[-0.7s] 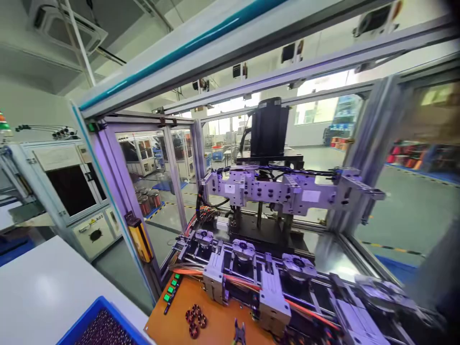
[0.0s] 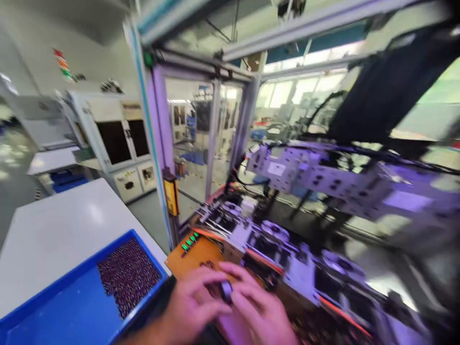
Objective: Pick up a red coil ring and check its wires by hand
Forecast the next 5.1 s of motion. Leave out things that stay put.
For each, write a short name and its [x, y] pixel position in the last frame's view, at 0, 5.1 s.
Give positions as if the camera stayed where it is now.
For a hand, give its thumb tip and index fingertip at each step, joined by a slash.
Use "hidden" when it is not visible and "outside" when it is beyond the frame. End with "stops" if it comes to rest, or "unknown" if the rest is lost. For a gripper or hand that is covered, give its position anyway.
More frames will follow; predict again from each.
right hand: [229, 294]/[221, 307] [376, 286]/[337, 260]

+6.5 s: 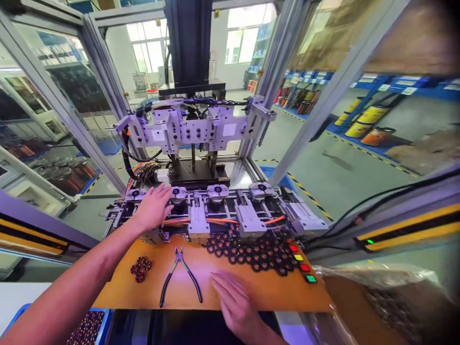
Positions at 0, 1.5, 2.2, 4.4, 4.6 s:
left hand: [169, 204]/[171, 190] [223, 203]/[223, 186] [281, 200]/[279, 179] [137, 297]/[126, 283] [112, 331]/[109, 318]
right hand: [229, 293]/[211, 276] [225, 288]/[216, 273] [234, 290]/[228, 276] unknown

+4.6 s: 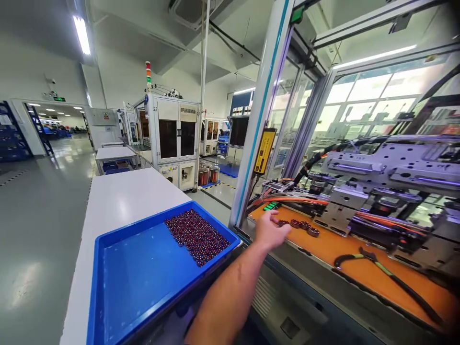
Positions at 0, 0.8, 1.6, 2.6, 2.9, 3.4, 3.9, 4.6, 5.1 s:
red coil ring: [281, 223] [241, 305] outside outside outside outside outside outside outside
left hand: [290, 221]/[283, 216] [253, 315]/[239, 293] outside/[319, 323] outside/[321, 314] outside/[306, 301] outside/[339, 335] outside outside outside

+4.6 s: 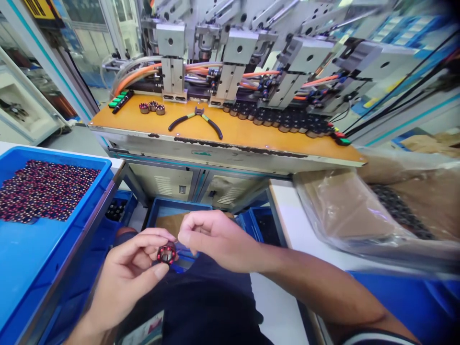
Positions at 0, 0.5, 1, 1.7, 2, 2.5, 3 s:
red coil ring: [167, 254] [170, 257] [181, 278] [169, 265] [169, 267] [166, 279] [167, 288]
left hand: [168, 262]/[168, 246] [168, 267]/[172, 247] [182, 290]/[191, 264] [168, 275]/[170, 255] [168, 279]/[169, 259] [165, 297]/[165, 263] [171, 313]/[172, 272]
right hand: [176, 241]/[187, 246] [190, 262]/[198, 259] [164, 268]/[172, 263] [176, 261]/[190, 253] [178, 260]/[179, 264] [175, 273]/[179, 280] [181, 285]/[184, 294]

